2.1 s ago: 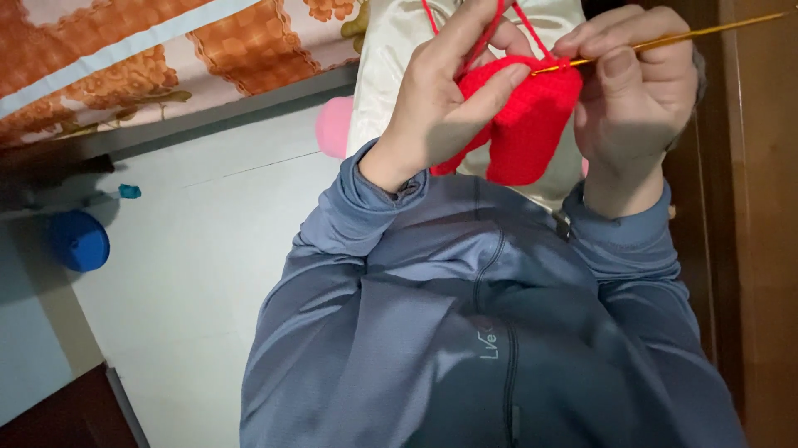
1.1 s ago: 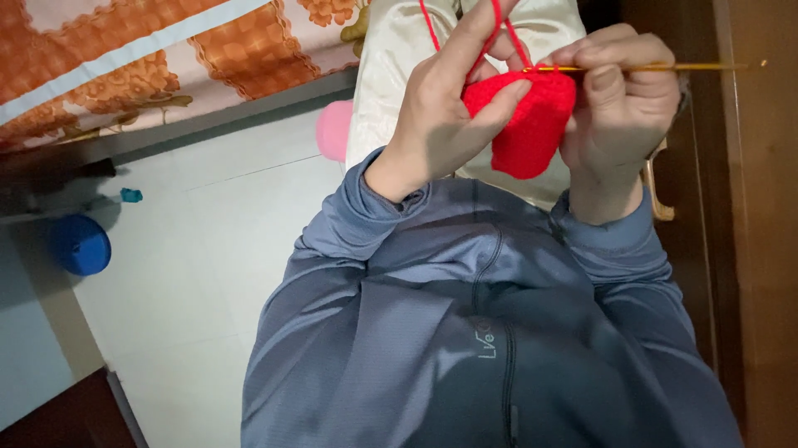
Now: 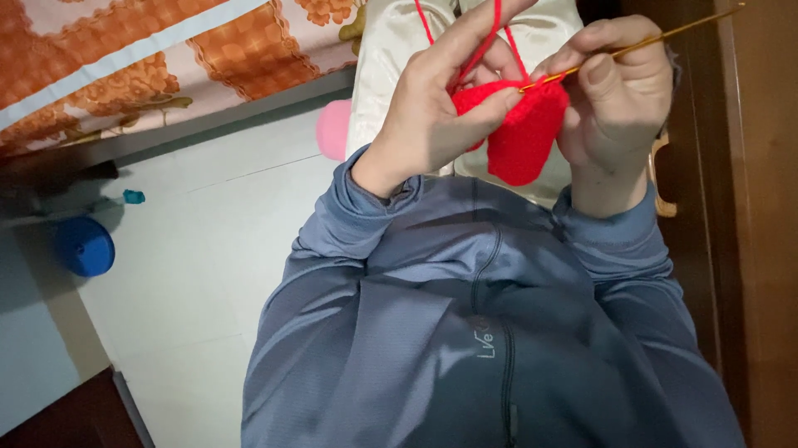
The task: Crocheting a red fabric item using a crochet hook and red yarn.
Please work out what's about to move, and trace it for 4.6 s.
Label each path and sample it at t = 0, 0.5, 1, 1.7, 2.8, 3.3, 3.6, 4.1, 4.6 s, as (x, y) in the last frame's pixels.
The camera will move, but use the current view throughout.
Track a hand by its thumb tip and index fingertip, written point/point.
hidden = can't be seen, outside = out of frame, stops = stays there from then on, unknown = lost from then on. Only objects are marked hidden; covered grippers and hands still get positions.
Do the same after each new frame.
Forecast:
gold crochet hook: (632, 47) (647, 57) (647, 110) (643, 70) (640, 66) (617, 90) (595, 115) (593, 99) (608, 75)
left hand: (517, 92)/outside (515, 90)/outside (525, 92)/(529, 8) (527, 93)/(517, 1) (537, 82)/outside (535, 83)/(510, 0) (528, 67)/(502, 10) (528, 81)/(519, 24) (512, 80)/outside
right hand: (597, 62)/(584, 40) (601, 65)/(594, 54) (594, 84)/(584, 70) (608, 66)/(606, 54) (619, 69)/(612, 57) (572, 86)/(561, 71) (547, 84)/(542, 76) (562, 67)/(548, 55) (585, 73)/(576, 54)

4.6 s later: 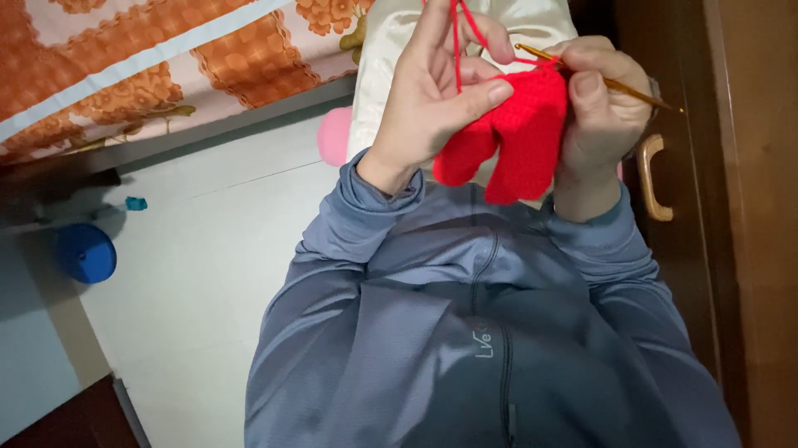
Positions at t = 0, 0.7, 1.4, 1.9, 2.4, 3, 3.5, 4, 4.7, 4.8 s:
gold crochet hook: (601, 80) (633, 68) (652, 70) (588, 132) (620, 140) (632, 90) (579, 46) (600, 47) (636, 90) (647, 91)
left hand: (507, 85)/outside (511, 86)/outside (505, 84)/(488, 22) (521, 77)/outside (514, 82)/(497, 2) (521, 85)/outside (529, 67)/(514, 13) (545, 86)/(554, 68) (525, 87)/outside (520, 84)/outside
right hand: (578, 78)/(570, 61) (606, 69)/(586, 68) (609, 70)/(590, 67) (557, 98)/(549, 83) (582, 114)/(571, 113) (606, 83)/(596, 75) (606, 51)/(602, 24) (606, 44)/(597, 19) (593, 85)/(581, 65) (601, 86)/(584, 67)

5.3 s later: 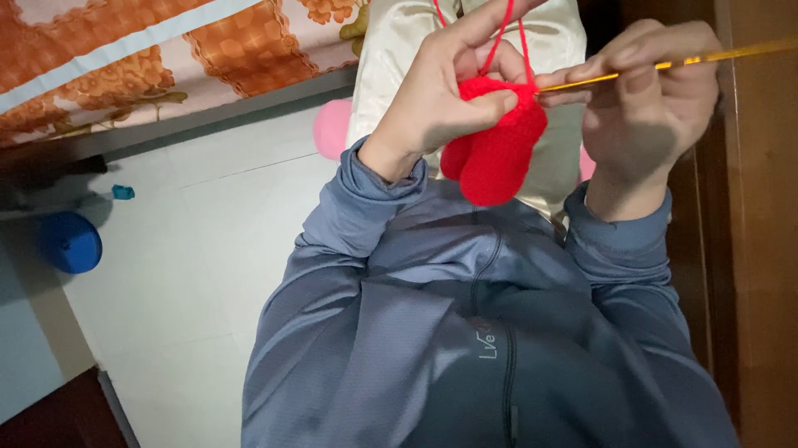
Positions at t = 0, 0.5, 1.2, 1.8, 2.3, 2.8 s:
gold crochet hook: (667, 66) (627, 76) (656, 56) (630, 112) (609, 132) (645, 106)
red crocheted piece with yarn: (499, 137) (525, 122) (512, 129) (527, 96) (522, 134) (518, 123)
left hand: (515, 97)/outside (538, 88)/outside (521, 84)/(521, 9) (509, 68)/(538, 2) (546, 82)/outside (519, 59)/(538, 2)
right hand: (632, 63)/(622, 60) (591, 74)/(589, 60) (621, 57)/(620, 42) (578, 76)/(567, 70) (581, 111)/(595, 97) (629, 106)/(631, 80)

